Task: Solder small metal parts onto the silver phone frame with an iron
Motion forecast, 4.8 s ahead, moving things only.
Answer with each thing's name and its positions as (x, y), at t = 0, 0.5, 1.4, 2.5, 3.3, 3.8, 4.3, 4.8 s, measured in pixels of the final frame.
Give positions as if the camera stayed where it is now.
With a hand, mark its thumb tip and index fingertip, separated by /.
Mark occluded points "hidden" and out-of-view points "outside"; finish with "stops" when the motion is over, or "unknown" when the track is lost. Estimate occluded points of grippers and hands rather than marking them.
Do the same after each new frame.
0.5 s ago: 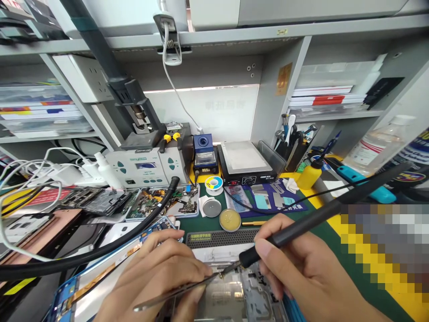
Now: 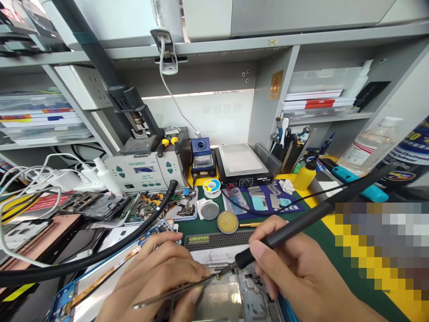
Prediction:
metal tweezers: (176, 292) (161, 294) (175, 295) (175, 281) stops
left hand: (184, 269)/(201, 279) (177, 269)/(192, 273) (181, 269)/(201, 279) (181, 271)/(200, 276) (184, 274)/(198, 277) stops
right hand: (244, 237)/(252, 257) (243, 235)/(251, 255) (239, 240)/(253, 257) (237, 248)/(250, 261) (244, 241)/(249, 259) stops

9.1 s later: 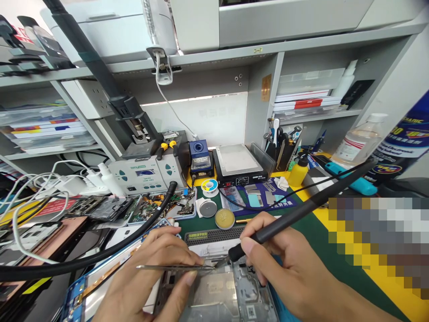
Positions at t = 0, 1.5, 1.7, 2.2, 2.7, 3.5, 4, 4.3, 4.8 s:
right hand: (236, 236)/(246, 253) (235, 239)/(247, 253) (236, 238)/(246, 252) (236, 234)/(247, 251) (237, 235)/(248, 251) (237, 245)/(251, 251) (233, 244)/(250, 250) (237, 239)/(251, 251) (237, 236)/(248, 248)

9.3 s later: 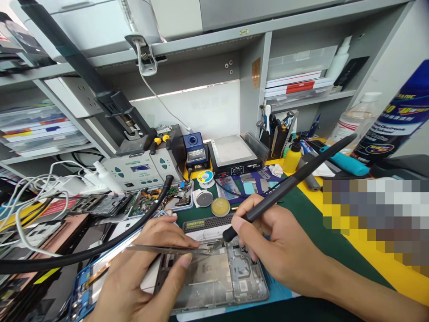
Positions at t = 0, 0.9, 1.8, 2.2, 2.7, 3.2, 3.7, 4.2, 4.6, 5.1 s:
left hand: (178, 252)/(190, 248) (178, 250)/(191, 247) (196, 257)/(191, 241) (178, 251)/(191, 247) (180, 252)/(191, 244) (189, 254)/(189, 242) (181, 254)/(192, 246) stops
right hand: (228, 216)/(238, 227) (228, 218)/(238, 228) (228, 219)/(237, 229) (226, 223)/(237, 229) (224, 224)/(238, 229) (226, 221)/(238, 228) (224, 227)/(240, 232) (228, 218)/(239, 231) stops

